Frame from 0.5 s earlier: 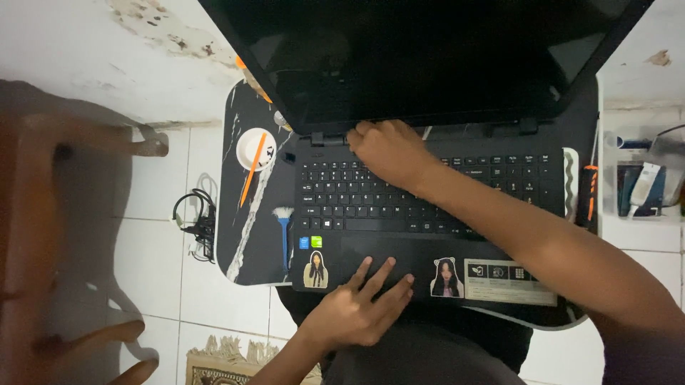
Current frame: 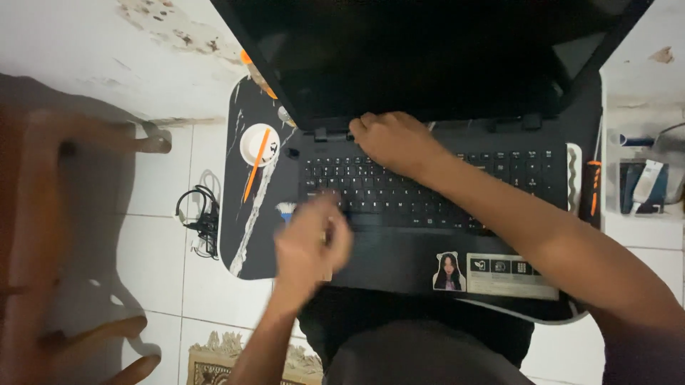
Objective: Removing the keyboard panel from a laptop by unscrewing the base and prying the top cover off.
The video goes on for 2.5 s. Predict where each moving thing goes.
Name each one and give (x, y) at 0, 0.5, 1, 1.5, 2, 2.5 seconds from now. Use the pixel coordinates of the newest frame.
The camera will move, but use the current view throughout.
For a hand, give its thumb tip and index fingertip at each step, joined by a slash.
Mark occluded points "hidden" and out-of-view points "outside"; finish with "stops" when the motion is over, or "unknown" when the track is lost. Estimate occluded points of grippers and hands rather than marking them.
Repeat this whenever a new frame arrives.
left hand: (336, 218)/(345, 209) (306, 136)/(302, 125) (306, 139)/(306, 125) (318, 136)/(311, 129) (319, 140)/(319, 134) (323, 143)/(322, 133)
right hand: (364, 135)/(363, 133) (351, 129)/(348, 129) (368, 146)/(362, 129) (363, 139)/(356, 126) (368, 140)/(362, 134) (359, 141)/(357, 136)

